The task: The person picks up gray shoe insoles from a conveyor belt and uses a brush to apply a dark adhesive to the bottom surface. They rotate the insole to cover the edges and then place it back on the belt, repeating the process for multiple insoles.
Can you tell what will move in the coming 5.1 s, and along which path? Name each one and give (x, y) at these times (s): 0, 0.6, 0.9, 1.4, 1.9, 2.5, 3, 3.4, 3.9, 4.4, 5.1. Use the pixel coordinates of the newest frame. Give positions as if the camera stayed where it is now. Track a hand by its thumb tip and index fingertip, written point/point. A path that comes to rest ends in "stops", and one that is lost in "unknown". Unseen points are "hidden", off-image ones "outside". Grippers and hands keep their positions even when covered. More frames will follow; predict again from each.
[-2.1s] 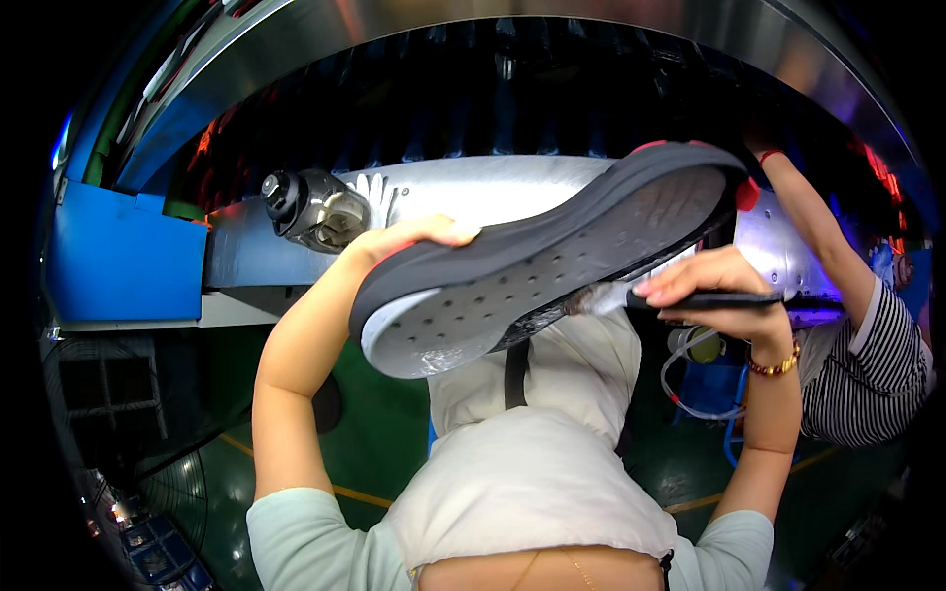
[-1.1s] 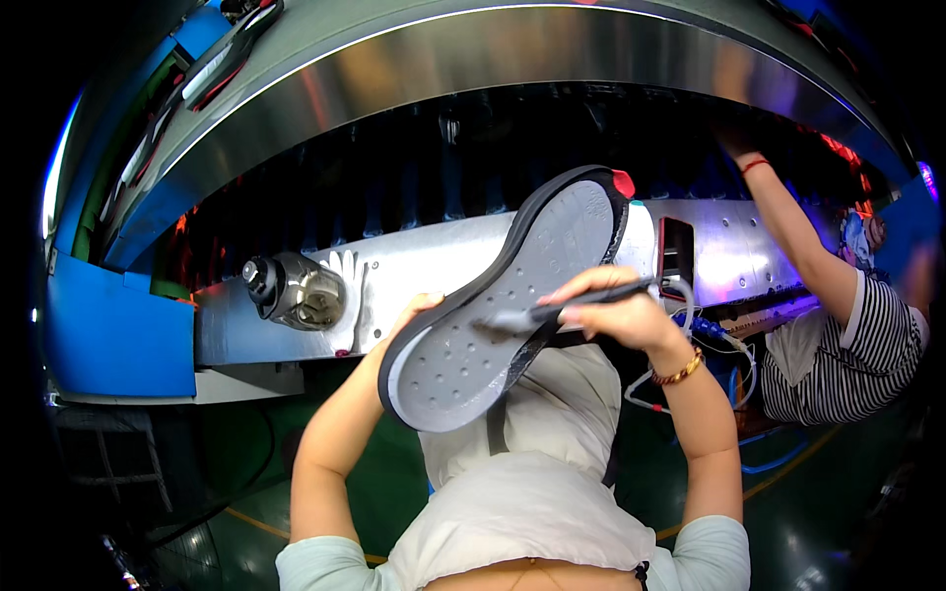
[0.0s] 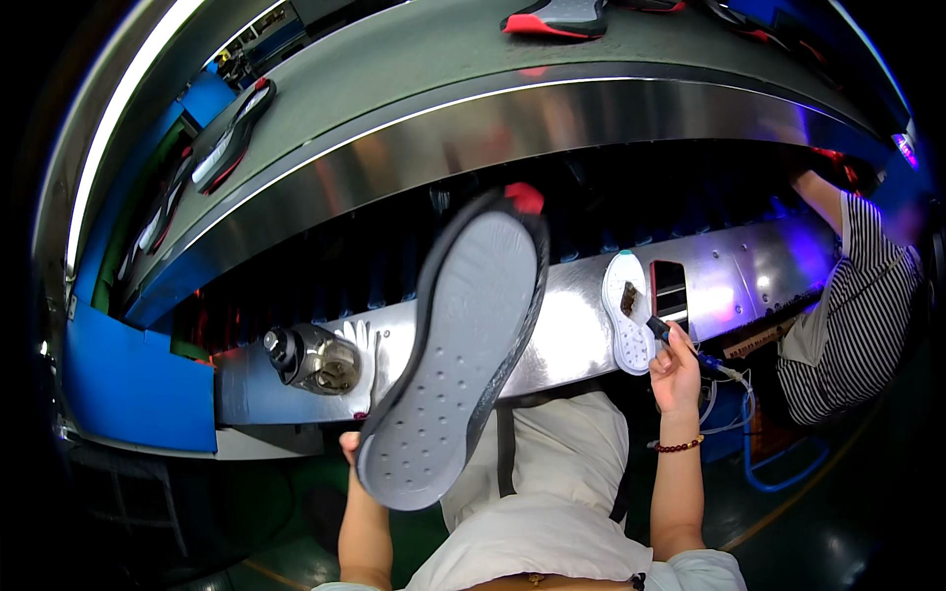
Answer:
gray shoe sole with black rim and red tip: (458, 347) (415, 33) (394, 51) stops
gray shoe sole with black rim and red tip: (557, 18) (557, 18) (557, 18) outside (655, 10) (606, 82) (499, 237) (433, 369) (540, 358) (511, 334) (514, 355)
black-handled glue brush with tube: (661, 329) (669, 339) (657, 334) (666, 332) (649, 327) (661, 338) (666, 336) (662, 327) (578, 285) (543, 353) (567, 368)
left hand: (345, 414)/(389, 392) (424, 40)/(437, 48) (531, 43)/(553, 4) (546, 10)/(547, 6) (646, 37)/(643, 31) (500, 70)/(493, 40) (430, 365)/(458, 321) (372, 349)/(439, 307) (460, 324)/(519, 294) (444, 313)/(499, 287) (434, 326)/(493, 288)
right hand: (671, 333)/(667, 323) (682, 342)/(678, 333) (668, 336)/(666, 329) (672, 332)/(671, 324) (648, 327)/(646, 319) (665, 334)/(660, 328) (669, 338)/(670, 331) (662, 329)/(661, 316) (574, 289)/(569, 274) (538, 361)/(535, 346) (557, 377)/(547, 360)

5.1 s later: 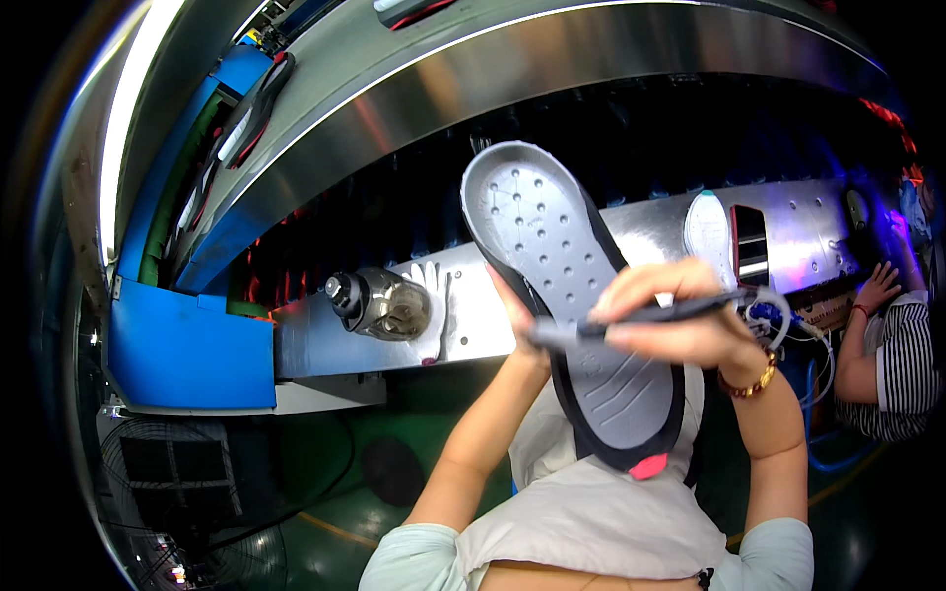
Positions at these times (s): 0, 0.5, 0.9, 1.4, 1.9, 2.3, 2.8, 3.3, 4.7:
gray shoe sole with black rim and red tip: (573, 303) (533, 269) (494, 255) (485, 246) (525, 171) (536, 157) (559, 166) (611, 192) (537, 253)
black-handled glue brush with tube: (633, 318) (631, 314) (658, 358) (675, 335) (658, 313) (627, 378) (642, 328) (646, 332) (691, 306)
left hand: (486, 269)/(550, 228) (434, 278)/(483, 216) (396, 286)/(425, 220) (376, 268)/(395, 210) (390, 270)/(470, 173) (442, 279)/(493, 217) (455, 255)/(502, 204) (487, 222)/(544, 208) (498, 258)/(542, 242)
right hand: (620, 328)/(610, 307) (629, 335)/(621, 320) (648, 375)/(638, 359) (668, 365)/(660, 346) (680, 327)/(671, 297) (633, 381)/(631, 360) (644, 348)/(635, 329) (648, 366)/(639, 345) (690, 327)/(683, 298)

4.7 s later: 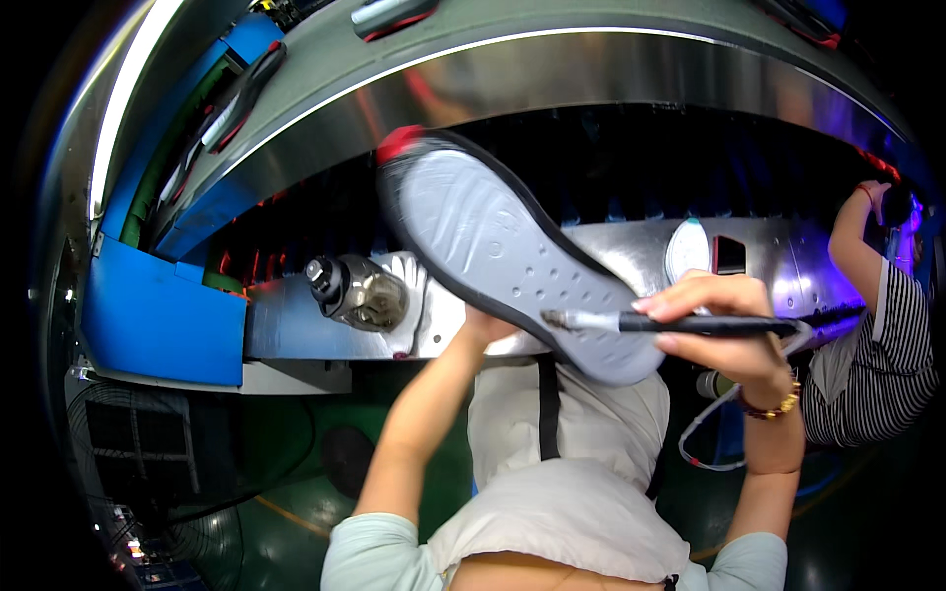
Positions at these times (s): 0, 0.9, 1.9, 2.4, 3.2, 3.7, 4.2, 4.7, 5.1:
gray shoe sole with black rim and red tip: (517, 259) (537, 264) (530, 244) (481, 231) (510, 201) (611, 259) (597, 342) (578, 342) (569, 341)
black-handled glue brush with tube: (662, 322) (606, 375) (633, 304) (642, 379) (638, 346) (631, 379) (673, 373) (697, 354) (720, 342)
left hand: (478, 259)/(524, 249) (470, 258)/(533, 237) (440, 253)/(515, 205) (391, 247)/(483, 169) (392, 286)/(474, 202) (521, 265)/(569, 262) (583, 297)/(596, 312) (518, 295)/(542, 307) (477, 301)/(508, 310)
right hand: (659, 342)/(655, 313) (587, 365)/(585, 353) (619, 337)/(611, 316) (636, 388)/(629, 367) (649, 362)/(643, 340) (634, 400)/(625, 384) (662, 394)/(645, 387) (688, 375)/(677, 364) (708, 359)/(698, 345)

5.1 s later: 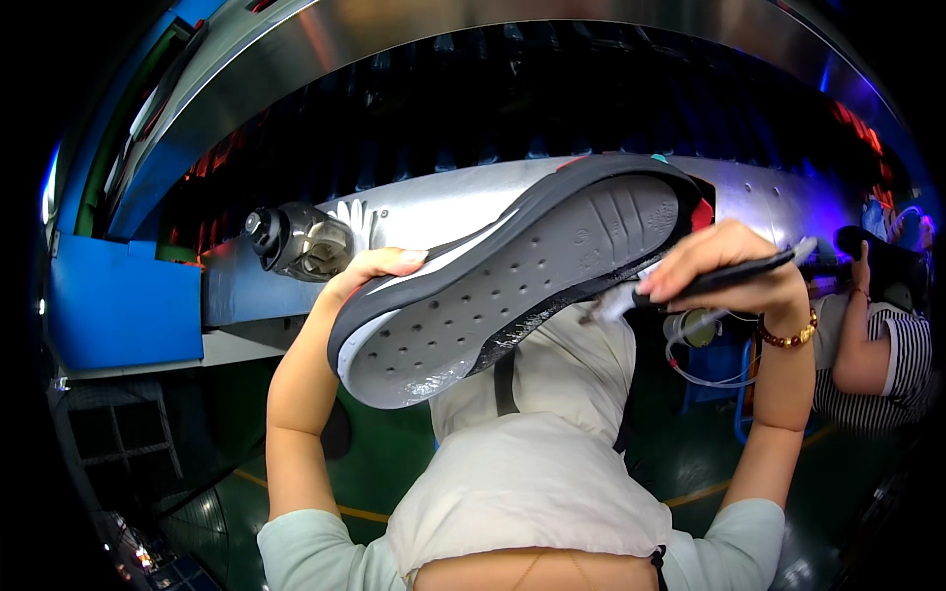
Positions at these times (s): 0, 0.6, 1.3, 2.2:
gray shoe sole with black rim and red tip: (514, 281) (529, 249) (527, 85) hidden
black-handled glue brush with tube: (687, 285) (652, 200) (721, 289) (662, 241)
left hand: (406, 239)/(444, 248) (447, 237)/(484, 239) (426, 50)/(505, 56) unknown
right hand: (673, 304)/(661, 287) (643, 208)/(638, 195) (732, 295)/(732, 282) (686, 247)/(664, 234)

